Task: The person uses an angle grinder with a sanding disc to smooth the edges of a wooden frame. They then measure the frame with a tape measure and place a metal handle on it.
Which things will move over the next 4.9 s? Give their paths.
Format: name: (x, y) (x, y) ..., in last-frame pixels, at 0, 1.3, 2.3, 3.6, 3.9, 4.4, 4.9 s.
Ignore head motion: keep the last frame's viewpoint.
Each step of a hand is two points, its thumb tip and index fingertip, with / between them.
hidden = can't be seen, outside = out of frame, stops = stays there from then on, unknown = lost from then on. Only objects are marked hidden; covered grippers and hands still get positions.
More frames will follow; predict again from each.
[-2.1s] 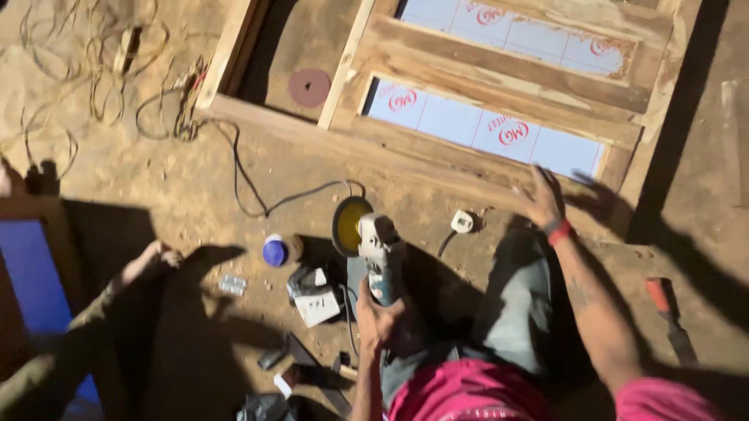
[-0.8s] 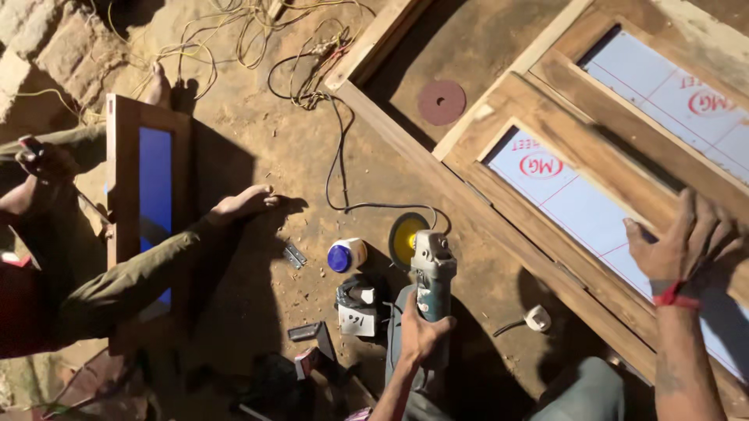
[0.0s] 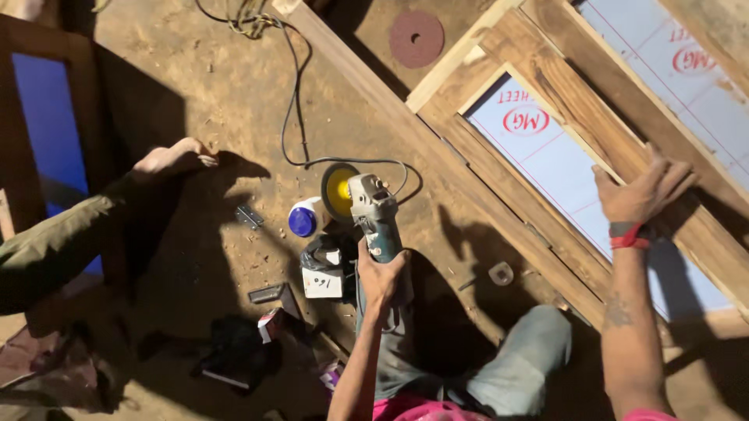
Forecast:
angle grinder with sanding disc: (376, 220) (343, 166) (251, 77) (276, 70) stops
hinged wooden shutter with pale blue panel: (585, 193) (564, 190) (571, 196) stops
left hand: (405, 250)/(375, 230) (374, 190)/(357, 186) (286, 75)/(241, 96) (485, 243)/(484, 209) (543, 224)/(539, 192) (516, 230)/(515, 201) (602, 161)/(606, 121)
right hand: (595, 165)/(649, 144) (600, 112)/(635, 98) (601, 102)/(646, 93) (679, 182)/(741, 181) (677, 185)/(738, 181) (670, 217)/(716, 219) (678, 226)/(702, 226)

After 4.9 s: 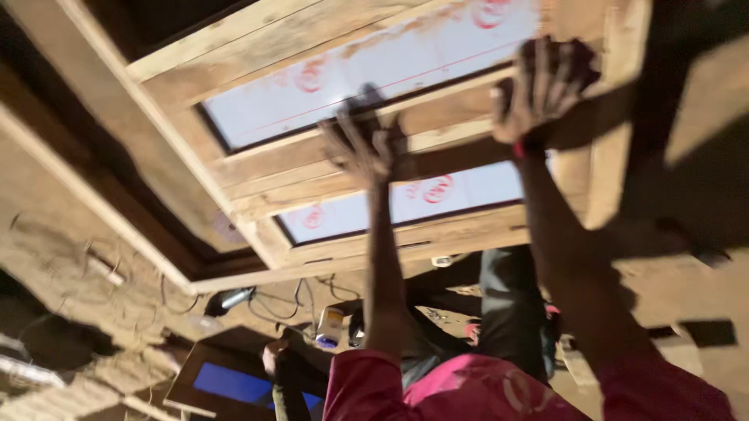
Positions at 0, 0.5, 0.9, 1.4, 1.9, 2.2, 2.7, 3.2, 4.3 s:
left hand: (388, 130)/(350, 112) (369, 108)/(323, 86) (428, 197)/(395, 175) (390, 107)/(342, 84) (295, 121)/(246, 120) (244, 158)/(207, 167) (331, 230)/(299, 234) outside (437, 329)/(433, 324)
right hand: (501, 87)/(524, 49) (517, 75)/(539, 32) (511, 70)/(538, 26) (515, 61)/(540, 18) (516, 54)/(545, 7) (520, 51)/(552, 4) (502, 38)/outside (513, 217)/(518, 183) (507, 243)/(508, 213)

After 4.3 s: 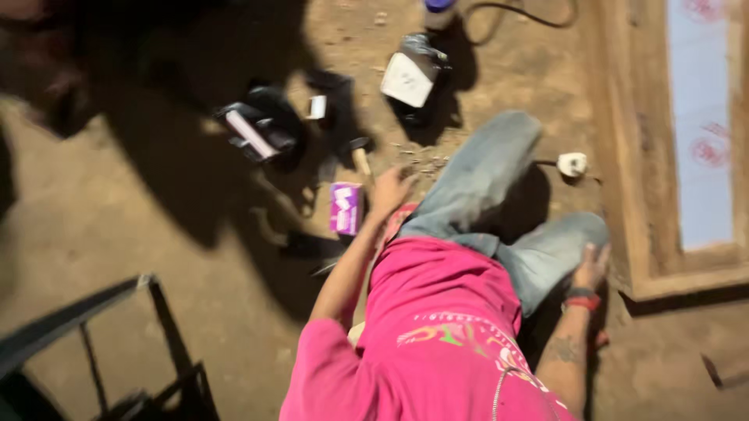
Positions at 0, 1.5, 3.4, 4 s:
blue tape measure: hidden (581, 224) (562, 231) (565, 233)
black plastic bag of hardware: (421, 56) (421, 56) (417, 75) (418, 81)
left hand: (418, 176)/(412, 171) (282, 123)/(285, 123) (402, 121)/(414, 107) (412, 118)/(416, 112)
right hand: (596, 233)/(611, 228) (593, 209)/(589, 198) (572, 220)/(571, 212) (587, 215)/(579, 215)

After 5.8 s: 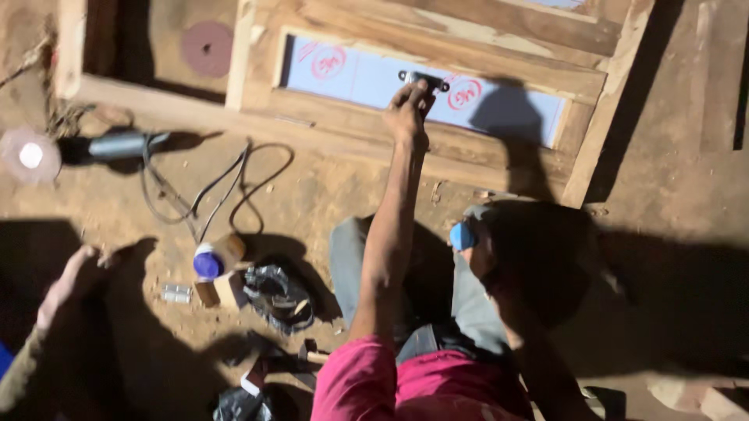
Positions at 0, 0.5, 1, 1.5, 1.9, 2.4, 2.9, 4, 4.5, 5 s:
blue tape measure: (462, 236) (467, 247) (463, 243) (446, 167) (436, 149) (544, 80) (545, 87) (623, 116) (628, 122) (619, 124)
metal handle: (424, 81) (447, 47) (447, 49) (451, 44) (451, 44) (451, 44) (451, 44) (453, 29) (453, 58) (451, 61)
thin dark pencil: hidden hidden hidden hidden (425, 172) (530, 99) (531, 111) hidden hidden hidden
left hand: (428, 67)/(426, 69) outside (400, 11)/(410, 7) (451, 168)/(439, 151) (409, 137)/(405, 128) (243, 2)/outside (254, 9)/(248, 6) (452, 36)/(460, 30) (460, 59)/(467, 58) (457, 60)/(463, 61)
right hand: (459, 224)/(457, 214) (475, 234)/(458, 232) (468, 232)/(456, 226) (447, 166)/(452, 148) (431, 151)/(432, 136) (537, 88)/(539, 84) (535, 96)/(536, 90) (604, 103)/(611, 102) (602, 118)/(604, 111) (598, 117)/(599, 109)

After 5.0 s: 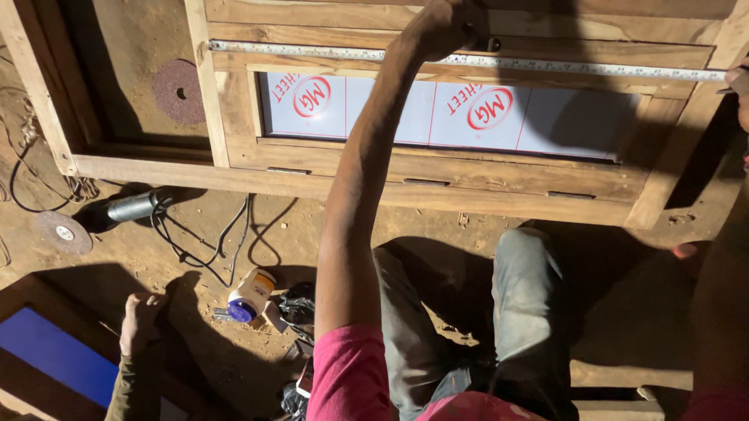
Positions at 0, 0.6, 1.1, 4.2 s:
blue tape measure: (738, 77) (741, 76) outside (737, 79)
metal handle: (474, 42) (465, 48) stops
left hand: (485, 35)/(492, 35) (473, 37)/(484, 38) (465, 44)/(468, 47) (476, 32)/(484, 30)
right hand: (704, 67)/(707, 55) (704, 66)/(708, 52) (735, 73)/(741, 62) (702, 59)/(705, 52)

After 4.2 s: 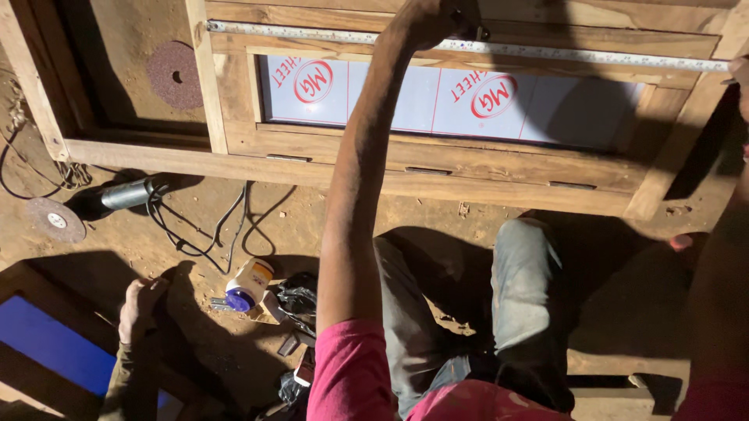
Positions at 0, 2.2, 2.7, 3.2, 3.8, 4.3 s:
blue tape measure: (740, 68) (643, 55) (640, 58) (641, 59) (640, 58) (366, 83)
right hand: (705, 48)/(709, 40) (614, 57)/(626, 46) (622, 60)/(632, 50) (622, 61)/(629, 53) (620, 59)/(634, 50) (494, 160)/(493, 155)

